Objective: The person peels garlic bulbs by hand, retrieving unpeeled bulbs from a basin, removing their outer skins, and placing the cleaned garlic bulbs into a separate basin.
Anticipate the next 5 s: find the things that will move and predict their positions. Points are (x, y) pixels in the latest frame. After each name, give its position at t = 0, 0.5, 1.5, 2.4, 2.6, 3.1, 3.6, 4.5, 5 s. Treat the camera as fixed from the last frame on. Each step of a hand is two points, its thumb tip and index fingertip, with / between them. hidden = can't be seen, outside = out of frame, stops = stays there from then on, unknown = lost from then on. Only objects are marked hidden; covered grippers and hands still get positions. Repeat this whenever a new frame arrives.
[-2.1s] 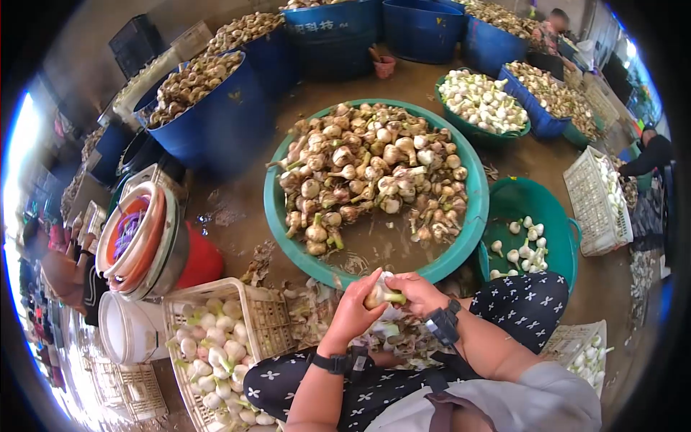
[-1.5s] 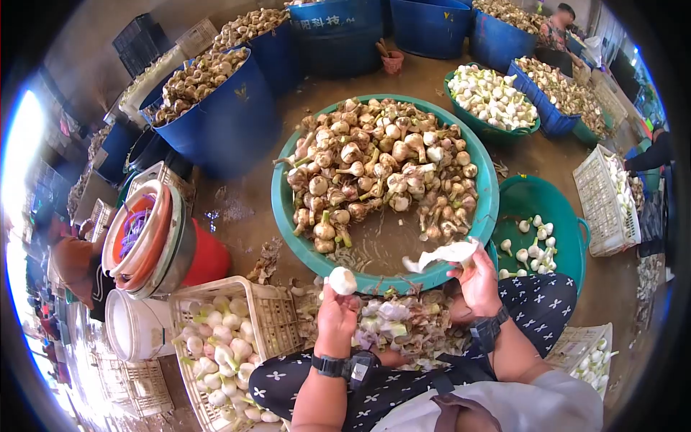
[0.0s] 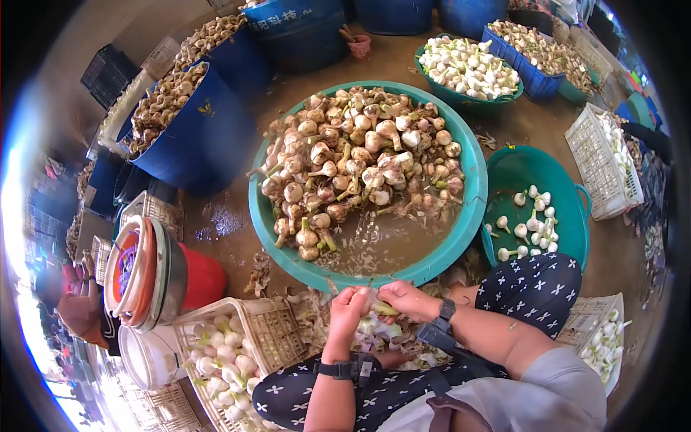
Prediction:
garlic bulb: hidden hidden (365, 273) (366, 300) (366, 305) (383, 306) (360, 293) (368, 317) (359, 321)
left hand: (361, 287)/(364, 291) (364, 300)/(367, 291) (337, 278)/(363, 280) (372, 304)/(368, 279) (371, 310)/(373, 289) (390, 315)/(381, 285) (364, 297)/(361, 287) (357, 299)/(370, 302) (335, 300)/(347, 305)
right hand: (374, 295)/(376, 306) (381, 285)/(374, 290) (374, 252)/(371, 243) (381, 309)/(389, 309) (378, 307)/(383, 314) (393, 286)/(388, 291) (403, 298)/(393, 300) (439, 300)/(436, 288) (413, 342)/(407, 331)

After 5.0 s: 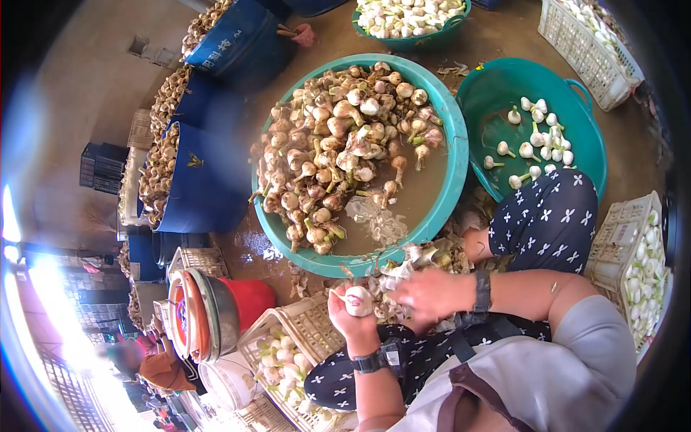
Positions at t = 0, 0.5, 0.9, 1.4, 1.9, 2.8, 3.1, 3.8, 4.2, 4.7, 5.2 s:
garlic bulb: (358, 301) (517, 171) hidden hidden hidden hidden hidden hidden hidden hidden hidden
garlic bulb: hidden hidden (363, 236) (376, 278) (387, 271) (367, 277) (376, 276) (541, 166) hidden hidden hidden
garlic bulb: hidden hidden hidden hidden hidden hidden hidden hidden (343, 267) (369, 281) (392, 293)
left hand: (333, 289)/(342, 290) (316, 292)/(328, 275) (337, 265)/(353, 263) (364, 272)/(376, 270) (381, 277)/(379, 265) (357, 280)/(351, 280) (364, 278)/(357, 277) (333, 283)/(340, 277) (327, 273)/(345, 271) (351, 276)/(361, 265) (389, 306)/(384, 295)
right hand: (407, 312)/(399, 302) (398, 167)/(381, 180) (372, 234)/(377, 240) (383, 271)/(390, 274) (389, 257)/(387, 265) (410, 291)/(402, 280) (390, 282)/(389, 276) (364, 191)/(355, 192) (351, 260)/(358, 261) (375, 273)/(379, 280) (382, 282)/(383, 291)

